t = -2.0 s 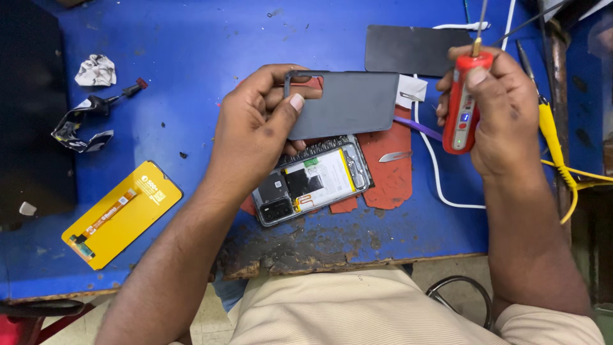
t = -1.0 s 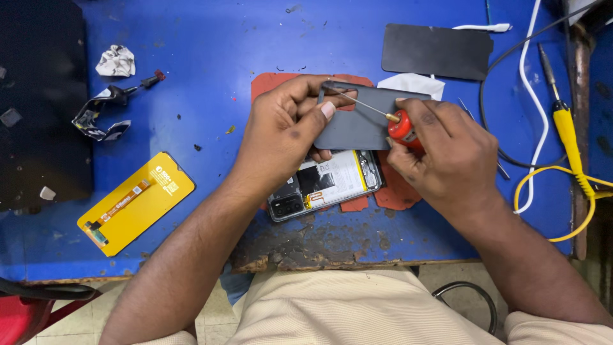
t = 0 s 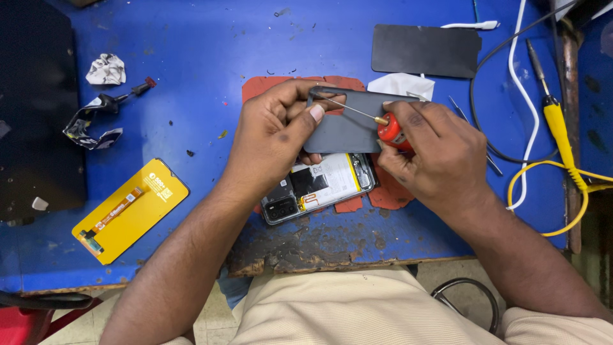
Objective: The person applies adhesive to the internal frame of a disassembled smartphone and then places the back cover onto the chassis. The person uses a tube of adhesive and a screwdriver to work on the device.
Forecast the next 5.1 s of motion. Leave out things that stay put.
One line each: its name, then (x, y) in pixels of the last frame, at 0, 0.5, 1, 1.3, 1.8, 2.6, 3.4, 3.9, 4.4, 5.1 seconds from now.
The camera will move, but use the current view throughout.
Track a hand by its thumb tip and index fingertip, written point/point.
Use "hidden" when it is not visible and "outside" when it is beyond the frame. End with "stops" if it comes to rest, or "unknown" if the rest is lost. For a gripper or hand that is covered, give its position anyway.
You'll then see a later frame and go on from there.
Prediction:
gray phone back cover: (358, 123) (359, 122) (357, 124) (356, 124) (340, 115) (467, 58) (395, 122) (404, 132) (379, 128) (385, 142)
red electric screwdriver tool: (395, 132) (393, 135) (391, 138) (397, 134) (467, 90) hidden (477, 103) stops
open smartphone chassis: (317, 188) (317, 188) (317, 188) (317, 188) (317, 188) (309, 177) (301, 170) (307, 177) stops
left hand: (319, 106)/(333, 92) (318, 108)/(334, 94) (318, 110)/(332, 95) (318, 111)/(331, 96) (284, 85)/(297, 79) (319, 209)/(309, 148) (313, 204)/(320, 171) (244, 295)/(239, 253) (208, 315)/(190, 285) (276, 255)/(251, 235)
right hand: (384, 143)/(393, 106) (385, 147)/(392, 112) (383, 148)/(390, 111) (386, 145)/(391, 107) (444, 100)/(465, 59) (469, 88)/(489, 71) (420, 148)/(419, 116) (424, 150)/(429, 116) (403, 150)/(403, 117) (407, 154)/(415, 121)

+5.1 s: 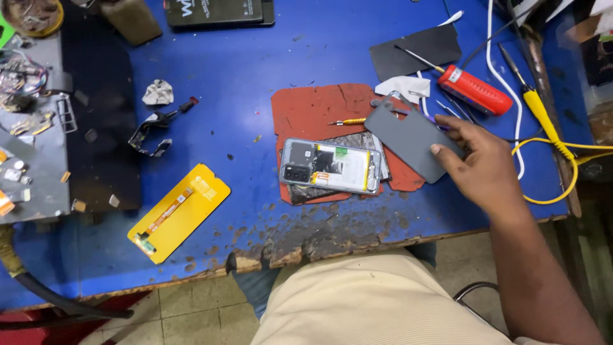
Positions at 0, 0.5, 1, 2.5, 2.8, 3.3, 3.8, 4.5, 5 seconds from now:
gray phone back cover: (412, 140) (428, 146) stops
open smartphone chassis: (329, 167) (329, 167) (329, 167) (329, 167) (329, 167) (329, 167) (347, 163) (333, 168) (341, 180)
blue and white adhesive tube: hidden (224, 218) (346, 238) (346, 208) (363, 205) (390, 192) (391, 184) (404, 141) (310, 155)
small white tube cap: hidden hidden (336, 278) (343, 244) (349, 226) (357, 199) (354, 196) (313, 207) hidden
left hand: (323, 226)/(300, 206) (321, 253)/(283, 238) (351, 222)/(331, 207) (343, 202)/(338, 191) (342, 220)/(358, 182) (343, 206)/(342, 182) (354, 206)/(350, 188) (310, 211)/(309, 200) (347, 215)/(331, 214)
right hand: (435, 149)/(442, 119) (356, 256)/(361, 195) (352, 226)/(357, 206) (356, 205)/(354, 191) (359, 222)/(358, 155) (398, 193)/(384, 180) (391, 184)/(388, 171) (400, 152)/(408, 125) (331, 149)/(311, 144)

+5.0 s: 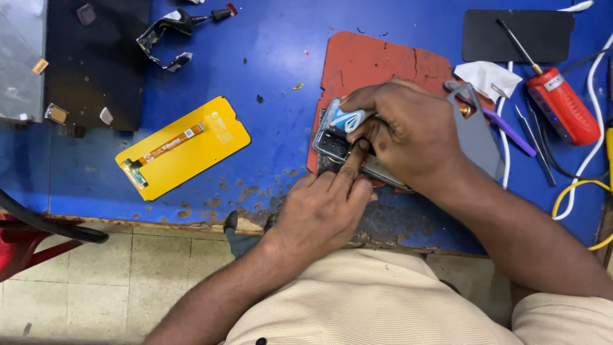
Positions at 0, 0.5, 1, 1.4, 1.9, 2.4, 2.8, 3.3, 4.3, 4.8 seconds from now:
blue and white adhesive tube: (346, 120) (337, 122) (341, 118) (348, 103) (355, 93) (371, 98) (382, 103) (400, 111) (442, 136) (457, 146)
left hand: (371, 196)/(353, 192) (369, 196)/(353, 193) (373, 198)/(354, 194) (373, 198)/(352, 198) (374, 196)/(349, 203) (372, 196)/(352, 200) (369, 196)/(351, 200) (359, 196)/(352, 195) (360, 184)/(359, 179) (361, 187)/(357, 180)
right hand: (371, 117)/(352, 107) (355, 117)/(343, 109) (365, 109)/(348, 105) (365, 102)/(355, 93) (376, 87)/(363, 81) (382, 91)/(378, 86) (399, 94)/(387, 91) (417, 103)/(403, 100) (459, 125)/(451, 125) (475, 137)/(466, 137)

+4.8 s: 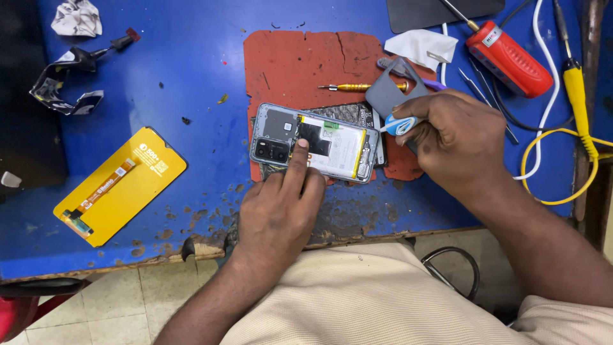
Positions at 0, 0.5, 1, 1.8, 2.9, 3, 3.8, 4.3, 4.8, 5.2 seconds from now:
blue and white adhesive tube: (399, 126) (396, 140) (390, 158) (382, 180) (340, 178) (338, 178) (316, 173) (297, 171) (277, 169) (263, 168)
small white tube cap: hidden hidden hidden hidden (228, 189) (227, 189) (212, 184) (211, 187) (213, 190) (214, 193)
left hand: (311, 185)/(304, 180) (317, 181)/(303, 182) (320, 181)/(301, 182) (318, 180)/(301, 183) (242, 179)/(228, 182) (240, 180)/(228, 182) (228, 180)/(220, 165) (227, 184)/(220, 171) (226, 187)/(221, 176) (228, 188)/(221, 179)
right hand: (416, 112)/(405, 114) (417, 129)/(408, 132) (407, 150)/(401, 151) (405, 172)/(388, 170) (356, 166)/(342, 168) (359, 164)/(339, 166) (326, 161)/(314, 162) (306, 157)/(295, 160) (292, 154)/(272, 156) (282, 148)/(260, 154)

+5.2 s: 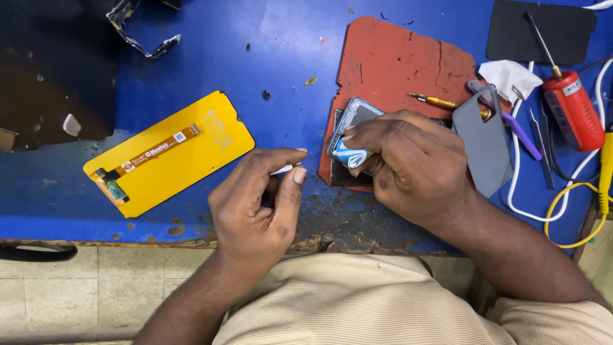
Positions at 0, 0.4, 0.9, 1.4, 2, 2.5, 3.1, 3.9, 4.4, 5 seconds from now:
open smartphone chassis: (356, 120) (356, 120) (356, 120) (356, 120) (356, 120) (356, 120) (385, 144) (394, 143) (394, 126) (396, 129)
blue and white adhesive tube: (350, 154) (354, 140) (364, 124) (380, 103) (406, 102) (511, 121) (435, 147) (442, 151) (489, 139) (486, 139)
small white tube cap: (283, 170) (283, 171) (284, 170) (286, 170) (287, 172) (297, 168) hidden hidden hidden hidden
left hand: (298, 167)/(298, 156) (298, 169)/(298, 157) (299, 168)/(301, 157) (300, 168)/(301, 157) (300, 169)/(302, 158) (306, 163)/(311, 155) (385, 135)/(417, 104) (394, 162)/(420, 128) (396, 163)/(419, 128) (390, 158)/(414, 127)
right hand: (374, 137)/(358, 140) (383, 125)/(364, 125) (369, 107)/(373, 109) (389, 92)/(393, 92) (422, 105)/(422, 98) (509, 139)/(514, 104) (429, 153)/(450, 134) (434, 161)/(448, 141) (483, 151)/(495, 128) (481, 152)/(491, 128)

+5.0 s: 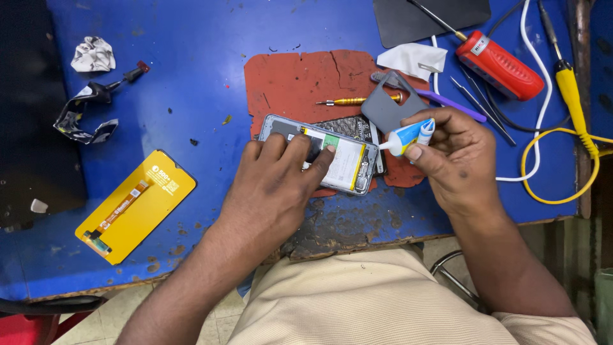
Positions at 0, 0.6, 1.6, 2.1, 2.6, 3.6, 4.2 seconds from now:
open smartphone chassis: (319, 154) (315, 151) (318, 154) (317, 155) (300, 150) stops
blue and white adhesive tube: (410, 136) (429, 134) (427, 152) (427, 154) (429, 151) (363, 178) (361, 179)
small white tube cap: hidden hidden hidden hidden (286, 178) (312, 185) (311, 185)
left hand: (311, 183)/(326, 150) (307, 190)/(323, 148) (298, 186)/(321, 149) (292, 185)/(318, 149) (285, 176)/(306, 155) (303, 201)/(299, 171) (305, 197)/(298, 171)
right hand: (408, 150)/(412, 124) (429, 146)/(430, 125) (429, 162)/(422, 130) (426, 162)/(421, 133) (425, 158)/(426, 129) (361, 190)/(353, 158) (362, 191)/(352, 159)

